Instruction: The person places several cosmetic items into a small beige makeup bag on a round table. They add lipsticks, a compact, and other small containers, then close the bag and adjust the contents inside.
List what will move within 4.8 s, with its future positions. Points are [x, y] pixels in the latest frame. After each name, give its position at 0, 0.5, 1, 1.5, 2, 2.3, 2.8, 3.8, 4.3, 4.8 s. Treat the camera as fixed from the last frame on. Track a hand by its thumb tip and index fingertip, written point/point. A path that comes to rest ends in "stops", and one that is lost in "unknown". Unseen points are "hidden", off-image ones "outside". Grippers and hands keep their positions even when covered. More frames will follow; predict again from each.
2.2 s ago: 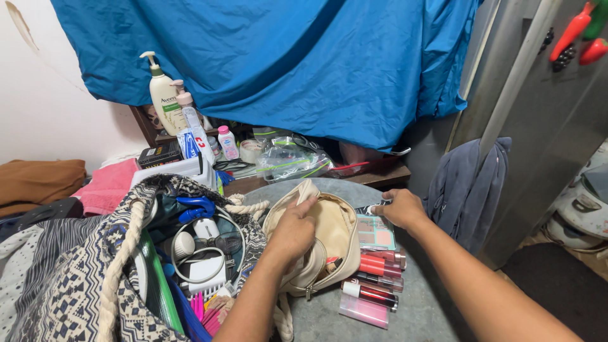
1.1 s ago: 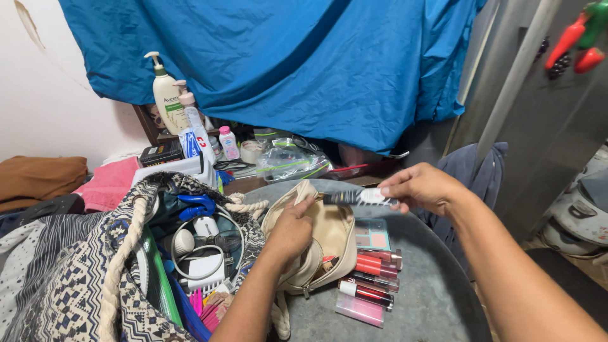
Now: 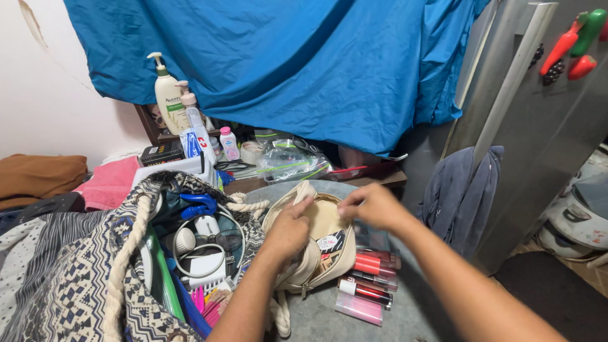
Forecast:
mint green eyeshadow palette: [371, 235] [371, 235] [367, 233] [373, 226] [336, 211] [315, 224] stops
shiny silver compact: hidden hidden hidden hidden [366, 234] [366, 234] [366, 234] [366, 234] [368, 234] [339, 199]
right hand: [341, 214]/[341, 212] [371, 216]/[376, 211] [363, 247]/[368, 212] [375, 214]/[376, 210] [340, 199]/[345, 193] [320, 208]/[314, 199] [314, 234]/[319, 216] [358, 213]/[367, 213] [366, 246]/[366, 219] [352, 199]/[343, 196]

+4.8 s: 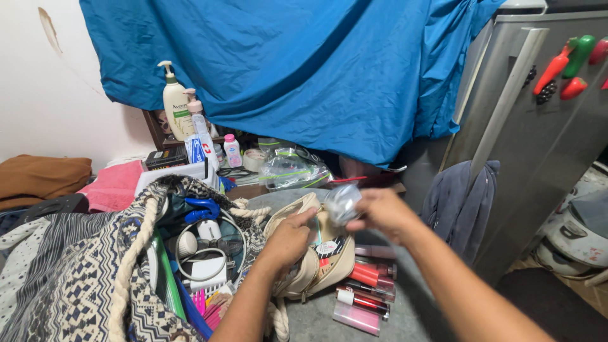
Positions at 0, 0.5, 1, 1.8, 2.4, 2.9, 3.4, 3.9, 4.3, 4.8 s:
shiny silver compact: [343, 204] [314, 218] [310, 216] [311, 221] stops
pale pink mascara tube: [374, 251] [374, 251] [374, 251] [374, 251] [374, 251] [379, 252] [379, 240] [372, 207] [343, 229] [320, 242]
left hand: [309, 234]/[316, 209] [305, 231]/[314, 210] [305, 232]/[317, 208] [304, 231]/[316, 208] [303, 229]/[314, 206] [307, 233]/[319, 210] [306, 234]/[319, 210] [304, 233]/[318, 209] [301, 233]/[313, 208] [295, 227]/[306, 203]
right hand: [355, 205]/[346, 202] [316, 222]/[321, 213] [309, 231]/[309, 216] [301, 236]/[304, 224] [345, 212]/[343, 205] [381, 256]/[382, 240] [379, 251]/[378, 238] [386, 210]/[372, 215] [353, 227]/[346, 221] [320, 253]/[312, 244]

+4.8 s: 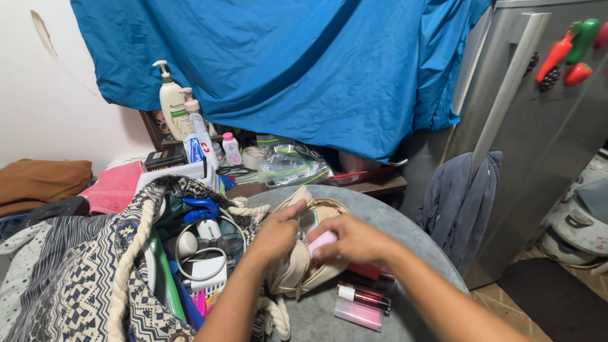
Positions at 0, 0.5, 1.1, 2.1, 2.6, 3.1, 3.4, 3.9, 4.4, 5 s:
pale pink mascara tube: [318, 245] [322, 263] [318, 267] stops
dusty rose lip gloss: hidden hidden hidden [375, 251] [343, 231] hidden hidden hidden hidden hidden
coral red lip tint tube: [370, 271] [370, 271] [370, 271] [370, 271] [370, 271] [370, 271] [370, 271] [370, 271] [370, 269] [382, 228]
left hand: [294, 229]/[305, 205] [303, 229]/[314, 205] [301, 232]/[313, 206] [301, 237]/[314, 209] [297, 232]/[310, 205] [298, 237]/[314, 209] stops
right hand: [320, 255]/[312, 246] [327, 269]/[312, 266] [331, 241]/[323, 234] [392, 263]/[389, 251] [357, 240]/[353, 235] [312, 259]/[301, 255] [309, 269]/[306, 261] [350, 216]/[348, 216] [359, 277]/[360, 246] [379, 223]/[370, 222]

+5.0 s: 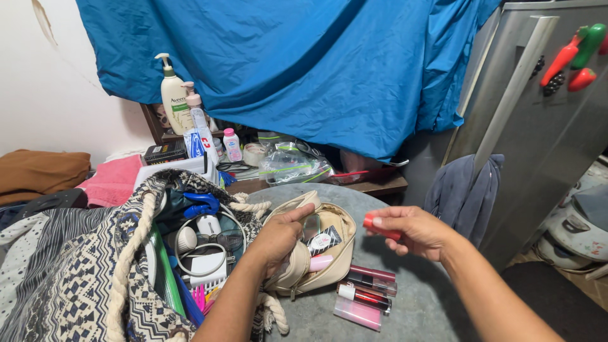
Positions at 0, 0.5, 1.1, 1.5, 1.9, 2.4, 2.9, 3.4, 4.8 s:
coral red lip tint tube: [382, 227] [324, 232] hidden hidden hidden hidden hidden hidden hidden
slim maroon tube with silver cap: [371, 273] [371, 273] [371, 273] [371, 273] [371, 273] [374, 273] [371, 260] [367, 211] [333, 266]
right hand: [379, 222]/[370, 221] [328, 234]/[320, 223] [303, 251]/[302, 245] [299, 252]/[305, 246] [344, 224]/[346, 224] [364, 270]/[365, 258] [369, 266]/[360, 250] [369, 207]/[365, 192] [346, 264]/[331, 248]

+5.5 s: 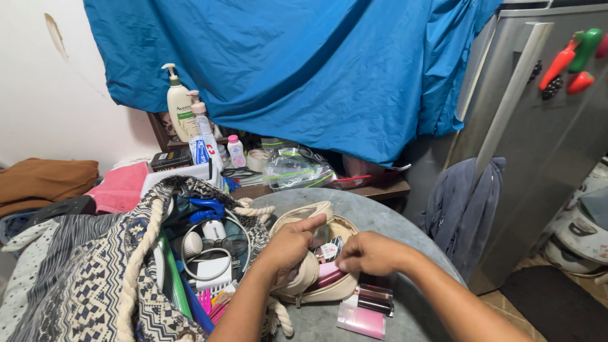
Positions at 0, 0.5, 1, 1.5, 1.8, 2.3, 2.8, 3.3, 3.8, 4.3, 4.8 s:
nude lip gloss with black cap: [377, 281] [377, 281] [376, 276] [377, 241] [350, 227] [339, 242] [329, 250] [330, 257] stops
right hand: [342, 269]/[339, 266] [349, 231]/[351, 237] [379, 282]/[375, 262] [384, 256]/[375, 232] [350, 226]/[350, 203] [340, 237]/[351, 223] [334, 251]/[331, 247] [338, 257]/[333, 241] [359, 267]/[375, 264] [372, 293]/[367, 282] [392, 295]/[383, 285]

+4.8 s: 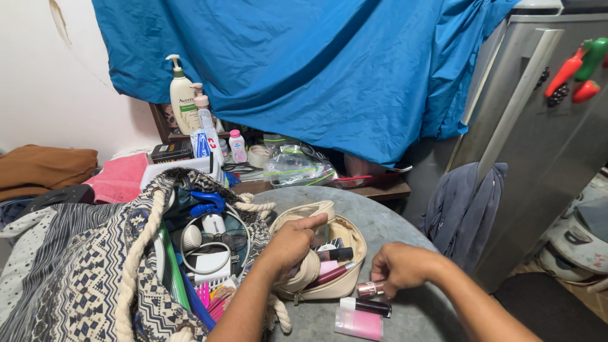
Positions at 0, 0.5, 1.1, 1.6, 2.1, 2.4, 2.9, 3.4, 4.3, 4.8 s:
brown lip gloss with rose gold cap: [374, 289] [355, 231] [326, 242] stops
dark red lip tint with white cap: [366, 306] [366, 306] [366, 306] [366, 306] [362, 293] [372, 295] [361, 228] [351, 227] [327, 225] [325, 234]
right hand: [392, 296]/[383, 285] [355, 234]/[357, 207] [327, 244]/[324, 239] [340, 234]/[344, 235] [368, 304]/[366, 284] [379, 303]/[367, 286] [369, 226]/[358, 218] [350, 225]/[352, 210] [333, 223]/[332, 215] [338, 228]/[338, 223]

